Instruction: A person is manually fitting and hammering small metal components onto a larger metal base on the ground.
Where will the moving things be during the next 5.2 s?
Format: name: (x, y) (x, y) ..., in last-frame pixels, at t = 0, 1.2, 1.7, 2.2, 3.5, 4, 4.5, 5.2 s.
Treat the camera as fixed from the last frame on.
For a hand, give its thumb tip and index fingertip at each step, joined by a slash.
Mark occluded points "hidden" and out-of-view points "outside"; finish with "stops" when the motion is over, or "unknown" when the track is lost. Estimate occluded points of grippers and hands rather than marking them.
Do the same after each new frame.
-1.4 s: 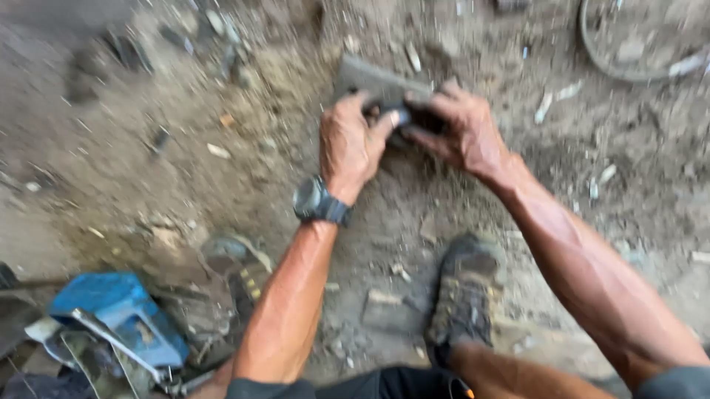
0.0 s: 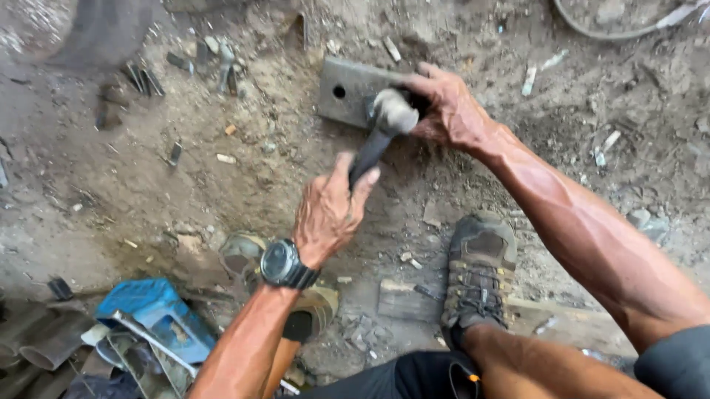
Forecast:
ball-peen hammer: (375, 144) (327, 132) (361, 153) (352, 143) (347, 133) (351, 144) (324, 177) (326, 179)
left hand: (372, 176)/(361, 169) (331, 163)/(330, 164) (358, 182)/(353, 178) (352, 172)/(347, 170) (348, 164)/(347, 159) (355, 164)/(346, 157) (330, 197)/(341, 190) (332, 196)/(340, 196)
right hand: (394, 110)/(383, 74) (394, 118)/(393, 94) (392, 120)/(391, 96) (388, 122)/(392, 100) (392, 121)/(392, 94) (391, 120)/(394, 93) (385, 115)/(372, 94) (411, 125)/(368, 84)

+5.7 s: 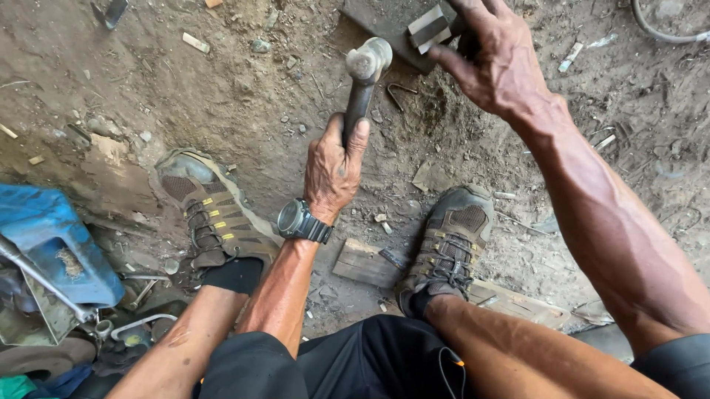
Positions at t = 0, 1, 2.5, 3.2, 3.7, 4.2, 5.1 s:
ball-peen hammer: (358, 100) (378, 70) (415, 86) (347, 100) (341, 104) (345, 100) (387, 86)
U-shaped metal clip: (429, 32) (423, 30) hidden (427, 37) (421, 37) (436, 15) (448, 26)
small flat square metal plate: (427, 27) (425, 24) hidden (427, 33) (432, 44) (484, 71) hidden
left hand: (364, 127)/(359, 133) (380, 111)/(373, 111) (404, 115)/(378, 108) (352, 124)/(344, 131) (351, 127)/(347, 132) (351, 126)/(349, 131) (383, 119)/(373, 122)
right hand: (426, 46)/outside (444, 19)/(450, 15) (445, 34)/(444, 30) (419, 52)/(432, 13) (409, 56)/(423, 11) (448, 9)/(452, 0) (457, 37)/(464, 38)

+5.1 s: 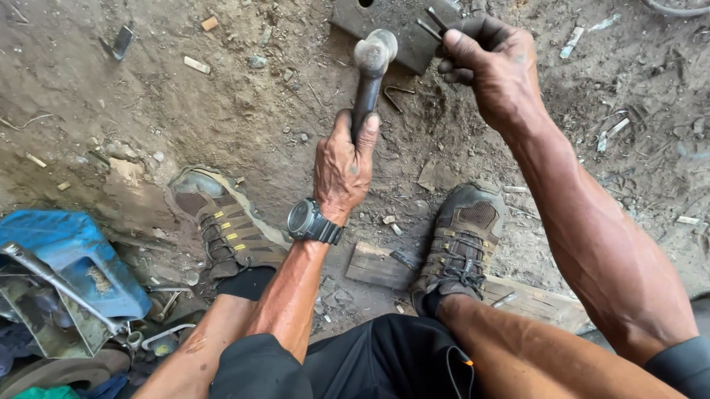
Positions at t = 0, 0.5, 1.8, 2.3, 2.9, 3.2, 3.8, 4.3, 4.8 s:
ball-peen hammer: (367, 94) (370, 103) (307, 100) (307, 100) (307, 100) (319, 112) (420, 64) (410, 83) (407, 118)
U-shaped metal clip: (434, 27) (440, 28) (406, 52) (404, 45) (411, 46) (412, 46) hidden hidden hidden
small flat square metal plate: hidden hidden (492, 51) (429, 41) (413, 32) (414, 31) hidden hidden hidden
left hand: (374, 124)/(367, 128) (372, 129)/(366, 132) (421, 64)/(402, 42) (396, 54)/(391, 35) (334, 113)/(311, 119) (333, 146)/(319, 153) (403, 113)/(388, 116) (404, 114)/(382, 116) (394, 144)/(377, 111)
right hand: (444, 37)/(451, 36) (446, 41)/(454, 38) (498, 62)/(517, 40) (440, 51)/(439, 17) (416, 64)/(426, 9) (431, 56)/(430, 17) (431, 54)/(439, 13) (431, 54)/(442, 24) (425, 55)/(447, 15)

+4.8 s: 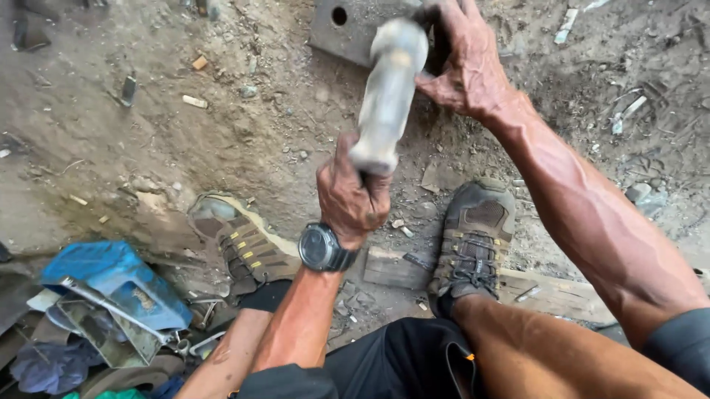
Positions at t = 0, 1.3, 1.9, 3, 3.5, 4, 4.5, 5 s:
ball-peen hammer: (375, 144) (348, 214) (348, 214) (348, 214) (331, 143) (394, 96) (394, 99) (303, 126)
U-shaped metal clip: hidden (389, 54) (406, 58) (397, 46) (390, 43) (387, 47) (381, 44) (381, 44)
small flat square metal plate: hidden (389, 46) (412, 56) (405, 51) (399, 44) (395, 45) stops
left hand: (376, 162)/(359, 130) (363, 109)/(353, 75) (394, 70)/(394, 60) (363, 109)/(340, 101) (354, 154)/(345, 146) (410, 118)/(395, 112) (416, 107)/(403, 104) (334, 128)/(337, 133)
right hand: (404, 65)/(420, 23) (401, 64)/(392, 43) (428, 59)/(418, 45) (400, 66)/(422, 33) (405, 61)/(413, 18) (408, 71)/(430, 13) (436, 76)/(454, 11) (380, 76)/outside

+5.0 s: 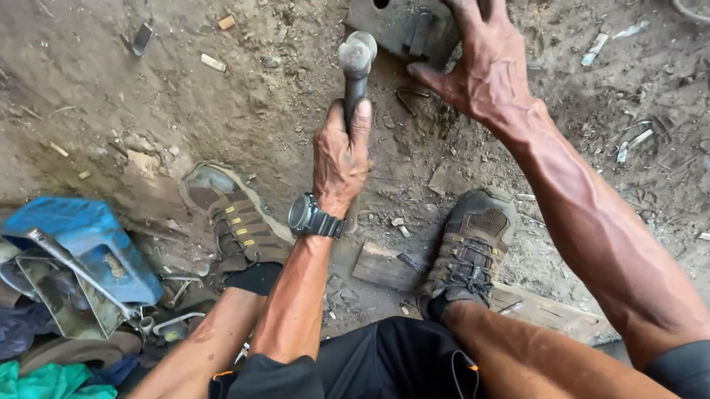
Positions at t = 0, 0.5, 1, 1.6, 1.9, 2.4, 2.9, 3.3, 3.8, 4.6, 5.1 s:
ball-peen hammer: (355, 91) (325, 111) (312, 119) (312, 119) (319, 127) (356, 127) (527, 74) (524, 75) (508, 40) (428, 67) (386, 109)
U-shaped metal clip: (419, 33) (432, 35) (422, 37) (405, 41) (414, 39) (438, 34) (436, 26) (435, 19) (461, 5) (436, 28) (433, 30)
small flat square metal plate: (430, 37) (446, 37) (514, 29) (547, 24) stops
left hand: (365, 108)/(362, 116) (354, 136)/(340, 142) (413, 52)/(413, 52) (368, 82)/(361, 78) (347, 135)/(317, 130) (369, 123)/(364, 139) (433, 107)/(412, 53) (431, 112)/(416, 60) (418, 77)/(397, 41) (388, 73)/(371, 30) (377, 96)/(372, 72)
right hand: (413, 66)/outside (435, 64)/(453, 3) (492, 51)/outside (399, 67)/(433, 49) (424, 42)/(433, 38) (448, 49)/(466, 28) (439, 43)/(466, 46) (439, 38)/outside (447, 41)/(463, 42) (454, 42)/(461, 40) (442, 47)/(449, 43)

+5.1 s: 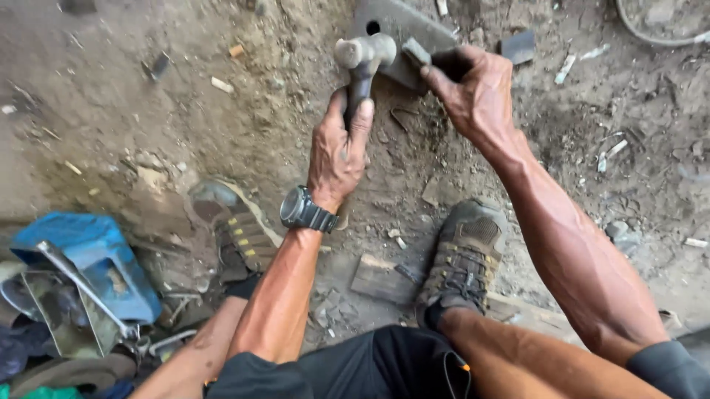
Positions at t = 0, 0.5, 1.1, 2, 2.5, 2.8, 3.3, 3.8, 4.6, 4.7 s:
ball-peen hammer: (359, 89) (348, 127) (349, 116) (351, 119) (355, 119) (364, 119) (387, 92) (394, 85) (314, 106) (314, 106)
U-shaped metal clip: (416, 52) (417, 52) (416, 51) (440, 31) (418, 57) (420, 56) (421, 59) (414, 61) (401, 65) (402, 70)
left hand: (366, 106)/(363, 88) (354, 136)/(360, 130) (358, 129)/(361, 125) (359, 131)/(360, 121) (364, 131)/(363, 122) (371, 131)/(367, 125) (396, 109)/(381, 93) (401, 100)/(388, 78) (397, 73)/(391, 52) (403, 69)/(397, 58)
right hand: (425, 66)/(431, 63) (429, 70)/(444, 57) (426, 61)/(434, 51) (456, 46)/(452, 43) (429, 69)/(441, 50) (423, 67)/(435, 51) (427, 70)/(438, 68) (425, 68)/(439, 70) (414, 87)/(415, 83) (415, 93)/(413, 87)

